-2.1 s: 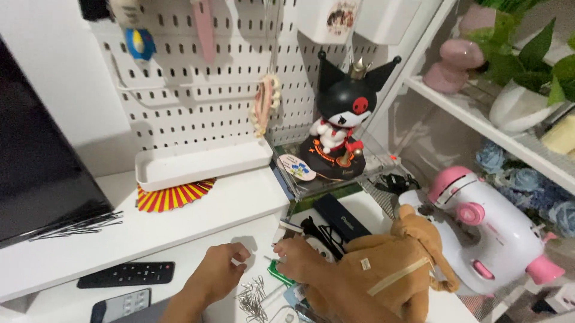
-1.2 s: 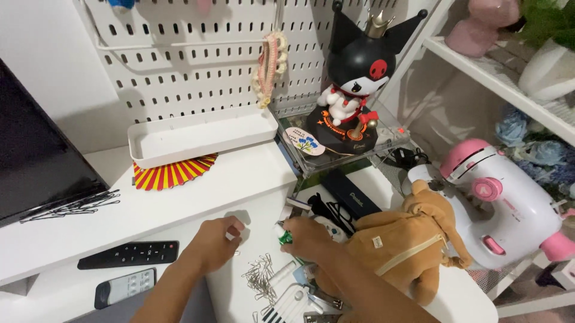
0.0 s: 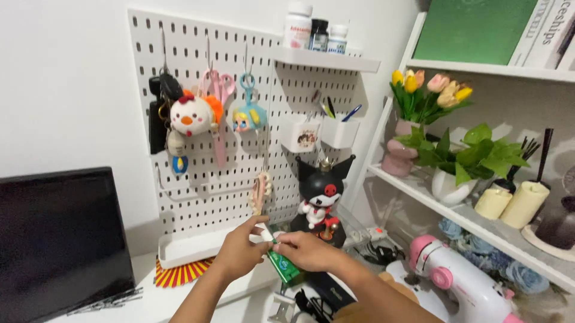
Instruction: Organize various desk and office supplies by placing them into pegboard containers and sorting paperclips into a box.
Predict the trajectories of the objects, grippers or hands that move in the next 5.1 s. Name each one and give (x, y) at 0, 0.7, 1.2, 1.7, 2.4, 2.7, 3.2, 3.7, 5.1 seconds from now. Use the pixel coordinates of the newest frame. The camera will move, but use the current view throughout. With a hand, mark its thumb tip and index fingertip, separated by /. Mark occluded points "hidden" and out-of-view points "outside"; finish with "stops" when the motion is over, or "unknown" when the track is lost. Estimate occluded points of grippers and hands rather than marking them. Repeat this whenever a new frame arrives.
green tube with white cap: (281, 261) (308, 164) (330, 121) (322, 102) (318, 104) hidden hidden hidden hidden
left hand: (269, 246)/(267, 219) (294, 162)/(287, 153) (326, 121)/(322, 120) (317, 102)/(314, 96) (312, 108)/(312, 100) (313, 117)/(310, 95) (312, 120)/(304, 108) (316, 109)/(315, 100) (220, 263)/(218, 244)
right hand: (275, 249)/(279, 252) (323, 170)/(322, 174) (340, 132)/(339, 129) (343, 117)/(338, 111) (330, 126)/(327, 117) (329, 125)/(325, 115) (326, 129)/(325, 113) (327, 131)/(323, 107) (276, 256)/(270, 256)

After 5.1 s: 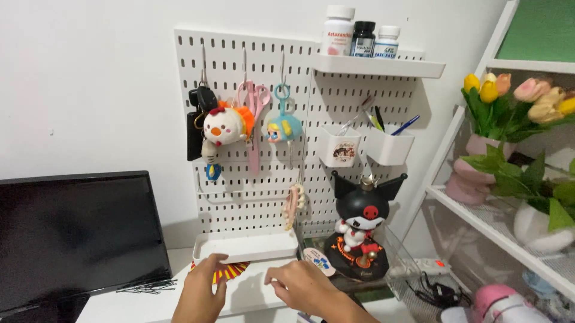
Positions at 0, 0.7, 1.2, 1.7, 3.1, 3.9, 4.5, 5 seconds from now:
silver paperclip: hidden outside outside outside outside outside outside (236, 322)
left hand: (223, 279)/(225, 258) outside/(223, 307) outside/(226, 303) outside/(220, 301) outside outside outside outside
right hand: (275, 286)/(270, 284) (296, 322)/(295, 318) outside/(302, 317) outside outside outside outside (239, 313)/(240, 314)

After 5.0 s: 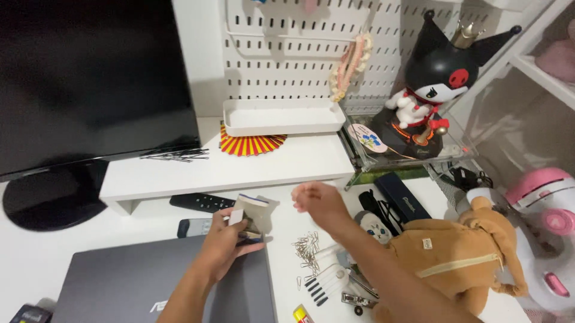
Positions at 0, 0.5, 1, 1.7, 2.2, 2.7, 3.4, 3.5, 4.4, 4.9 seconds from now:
small cardboard paperclip box: (251, 218) (247, 238) (252, 269) (250, 246) (252, 245) (252, 252) (256, 267) (255, 275) (249, 286) (250, 280)
silver paperclip: (296, 203) (253, 234) hidden hidden hidden hidden hidden hidden hidden hidden
left hand: (247, 219)/(238, 211) (245, 238)/(246, 227) (243, 265)/(243, 259) (242, 245)/(240, 238) (248, 247)/(244, 235) (245, 255)/(248, 242) (249, 276)/(253, 254) (248, 285)/(252, 262) (239, 289)/(248, 272) (236, 281)/(248, 270)
right hand: (296, 195)/(295, 195) (261, 238)/(254, 230) (286, 258)/(274, 252) (320, 243)/(318, 228) (306, 247)/(310, 242) (306, 249)/(309, 250) (288, 271)/(285, 264) (278, 282)/(277, 272) (293, 308)/(297, 303) (293, 305)/(294, 297)

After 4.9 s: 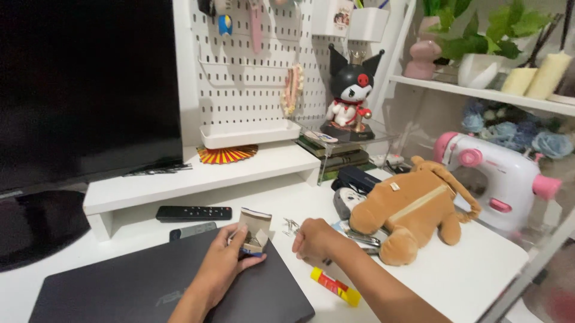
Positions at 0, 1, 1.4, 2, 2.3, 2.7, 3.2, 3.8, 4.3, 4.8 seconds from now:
small cardboard paperclip box: (254, 233) (247, 236) (248, 234) (249, 229) (246, 226) (249, 223) (249, 223) (249, 226) stops
left hand: (242, 227)/(249, 229) (239, 228)/(240, 226) (235, 229)/(241, 225) (233, 218)/(242, 223) (229, 215)/(239, 218) (233, 213)/(245, 213) (233, 212)/(244, 214) (232, 216)/(244, 215) (228, 213)/(243, 214) (225, 214)/(238, 215)
right hand: (301, 258)/(299, 252) (261, 223)/(256, 221) (266, 206)/(260, 204) (302, 222)/(302, 219) (296, 229)/(300, 224) (297, 227)/(308, 227) (297, 226)/(298, 230) (254, 214)/(248, 214) (256, 221)/(251, 220) (286, 215)/(290, 214)

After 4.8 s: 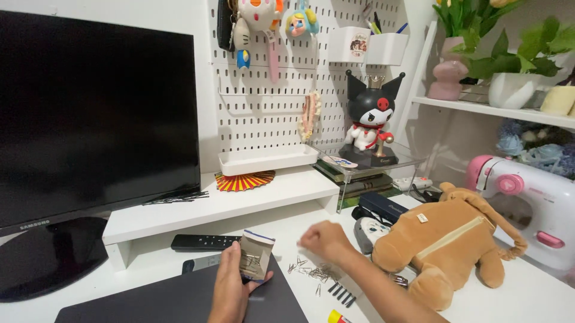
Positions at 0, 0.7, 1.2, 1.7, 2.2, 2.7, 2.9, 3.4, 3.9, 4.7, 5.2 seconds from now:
left hand: (233, 242)/(248, 243) (232, 242)/(248, 243) (233, 241)/(248, 242) (231, 244)/(247, 243) (233, 244)/(245, 238) (235, 243)/(247, 238) (235, 243)/(247, 241) (245, 244)/(249, 240) (236, 242)/(247, 240) (228, 246)/(244, 239) (235, 245)/(246, 242)
right hand: (300, 244)/(305, 242) (308, 261)/(315, 262) (275, 240)/(272, 240) (264, 253)/(267, 250) (293, 222)/(292, 223) (298, 249)/(307, 247) (296, 250)/(305, 250) (309, 253)/(312, 255) (258, 248)/(251, 244) (293, 246)/(290, 243) (289, 262)/(293, 267)

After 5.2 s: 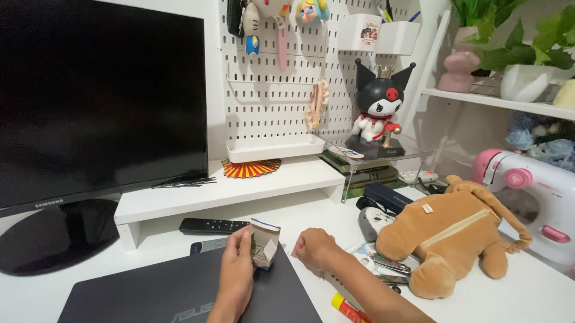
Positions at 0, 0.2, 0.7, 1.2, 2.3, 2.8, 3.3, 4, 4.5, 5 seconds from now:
left hand: (244, 234)/(255, 230) (248, 233)/(252, 228) (253, 233)/(252, 226) (254, 235)/(255, 229) (254, 237)/(254, 230) (255, 233)/(255, 226) (258, 232)/(258, 226) (254, 232)/(256, 227) (254, 234)/(255, 228) (255, 237)/(257, 229)
right hand: (297, 252)/(301, 257) (303, 251)/(305, 257) (274, 231)/(273, 235) (279, 231)/(277, 233) (309, 246)/(310, 246) (294, 218)/(297, 217) (284, 217)/(284, 214) (322, 254)/(321, 249) (311, 228)/(305, 226) (278, 224)/(275, 223)

